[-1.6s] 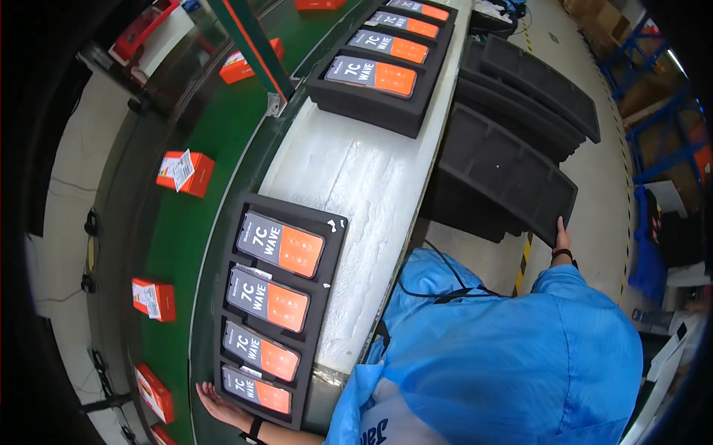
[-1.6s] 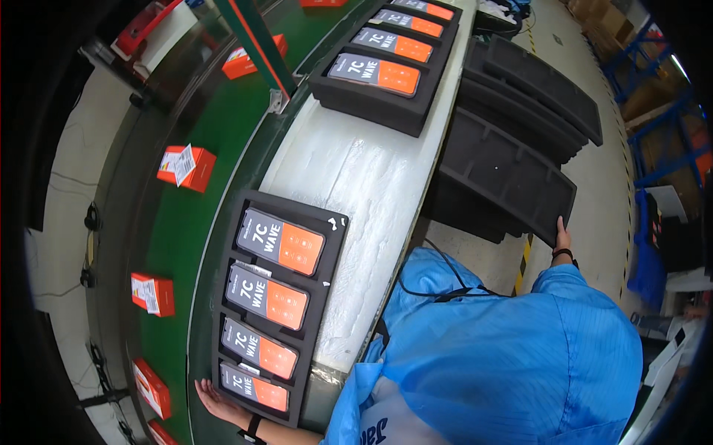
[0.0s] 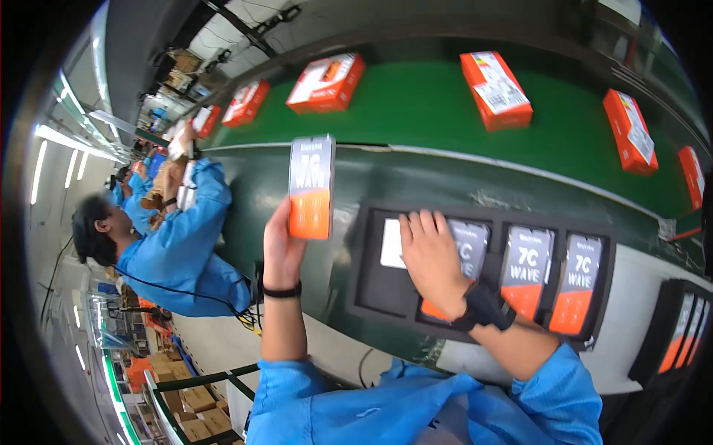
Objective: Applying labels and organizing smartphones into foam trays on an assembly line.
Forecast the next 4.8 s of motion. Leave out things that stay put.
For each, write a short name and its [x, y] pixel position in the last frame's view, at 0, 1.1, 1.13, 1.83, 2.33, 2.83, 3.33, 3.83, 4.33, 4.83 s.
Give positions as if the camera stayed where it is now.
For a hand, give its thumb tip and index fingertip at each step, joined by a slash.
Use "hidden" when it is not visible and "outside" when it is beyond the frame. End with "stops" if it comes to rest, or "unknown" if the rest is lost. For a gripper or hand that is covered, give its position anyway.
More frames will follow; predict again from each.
smartphone with 7C WAVE film: [311, 187] [327, 77] [328, 76] hidden hidden hidden hidden hidden hidden hidden
orange phone box: [336, 82] [336, 82] [336, 82] [355, 66] [358, 67] [370, 69] [401, 78] [453, 91] stops
white barcode label: [393, 244] [396, 234] [397, 235] [408, 238] [412, 234] [417, 241] [438, 209] [477, 126] [418, 89] [454, 104]
left hand: [288, 198]/[304, 188] [333, 83]/[328, 77] [337, 81]/[330, 75] [340, 87]/[330, 59] [342, 81]/[335, 60] [350, 74]/[353, 74] [402, 88]/[378, 72] [436, 148]/[440, 149] [390, 95]/[403, 100] [416, 275]/[415, 256]
right hand: [412, 244]/[410, 220] [395, 261]/[404, 222] [395, 261]/[404, 222] [402, 245]/[404, 223] [407, 249]/[405, 224] [402, 246]/[402, 235] [412, 210]/[418, 208] [464, 145]/[465, 147] [444, 156]/[440, 155] [463, 144]/[459, 139]

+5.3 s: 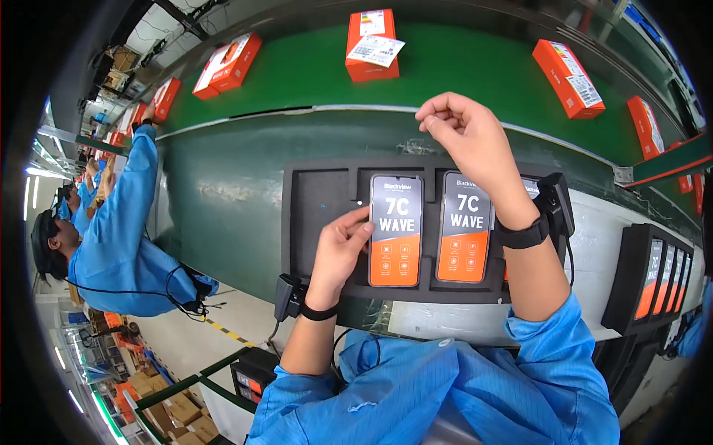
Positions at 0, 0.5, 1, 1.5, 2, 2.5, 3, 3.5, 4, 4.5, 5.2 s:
smartphone with 7C WAVE film: [396, 230] [324, 200] [324, 199] [255, 124] [223, 63] [239, 54] [240, 56] hidden hidden hidden hidden
orange phone box: [235, 62] [235, 62] [235, 62] [235, 62] [235, 62] [235, 62] [287, 33] [256, 45] [267, 52] [309, 52] [309, 52]
white barcode label: hidden [381, 216] [383, 222] [380, 240] [361, 209] [341, 192] [343, 227] [354, 230] [358, 237] [365, 150] [309, 53]
left hand: [370, 224]/[376, 211] [295, 209]/[304, 192] [301, 206]/[310, 190] [233, 127]/[249, 115] [209, 55]/[211, 55] [234, 56]/[227, 59] [298, 62]/[280, 37] [248, 60]/[240, 43] [269, 66]/[257, 45] [278, 94]/[297, 92] [268, 62]/[265, 57]
right hand: [427, 115]/[421, 113] [396, 220]/[399, 184] [398, 227]/[405, 191] [397, 237]/[406, 227] [382, 245]/[380, 241] [369, 241]/[369, 238] [365, 245]/[368, 239] [371, 240]/[369, 237] [373, 240]/[368, 235] [385, 153]/[385, 150] [399, 135]/[396, 134]

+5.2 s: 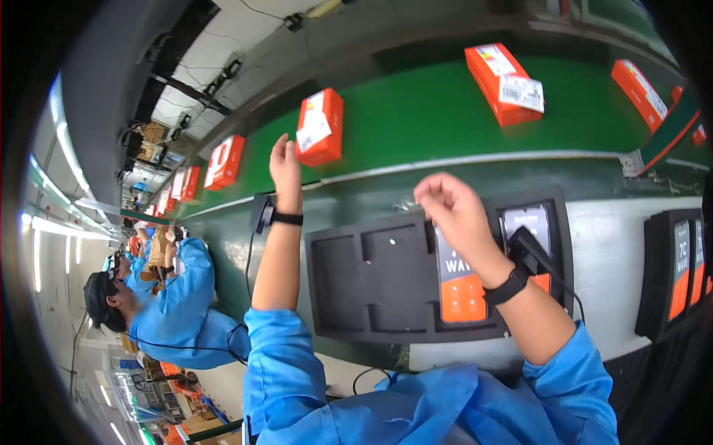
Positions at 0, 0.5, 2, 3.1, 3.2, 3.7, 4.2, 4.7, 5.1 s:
smartphone with 7C WAVE film: [460, 273] [465, 271] [369, 218] [209, 159] [215, 156] [232, 150] [232, 157] [232, 157] hidden
orange phone box: [226, 161] [226, 161] [226, 161] [226, 161] [226, 161] [226, 161] [248, 147] [213, 151] [237, 154]
white barcode label: hidden hidden [442, 268] [403, 292] [394, 290] [385, 293] [395, 293] [377, 294] [367, 294]
left hand: [289, 139]/[286, 134] [427, 272]/[440, 269] [346, 208]/[363, 202] [195, 155]/[195, 156] [201, 151]/[201, 153] [232, 143]/[235, 144] [271, 161]/[255, 140] [222, 159]/[208, 150] [240, 162]/[229, 151]
right hand: [422, 196]/[419, 195] [462, 157]/[453, 152] [435, 261]/[433, 247] [403, 281]/[405, 277] [397, 279]/[400, 276] [387, 285]/[391, 283] [381, 287]/[383, 281] [366, 284]/[366, 280] [358, 285]/[357, 281]

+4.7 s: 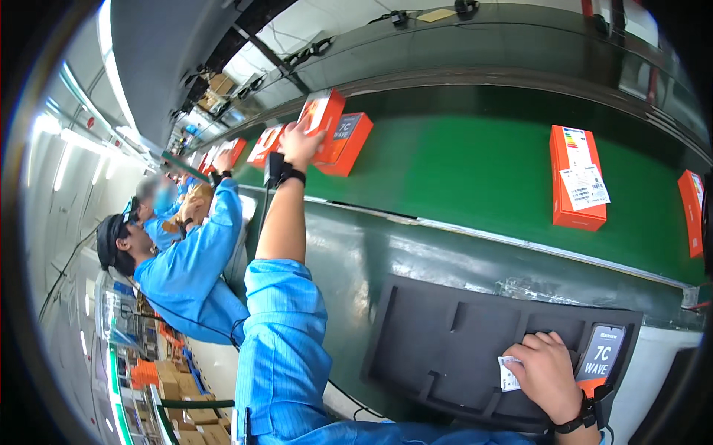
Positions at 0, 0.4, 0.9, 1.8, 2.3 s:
orange phone box: [320, 120] [347, 135] [349, 140] [356, 156] [356, 156]
white barcode label: [510, 373] [498, 370] [486, 365] [478, 261] [356, 167]
left hand: [325, 134]/[308, 116] [345, 146]/[333, 127] [355, 150]/[341, 134] [459, 263]/[458, 260] [323, 148]/[322, 142]
right hand: [511, 364]/[514, 360] [498, 363]/[499, 358] [482, 357]/[486, 353] [504, 282]/[509, 270] [508, 293]/[507, 287]

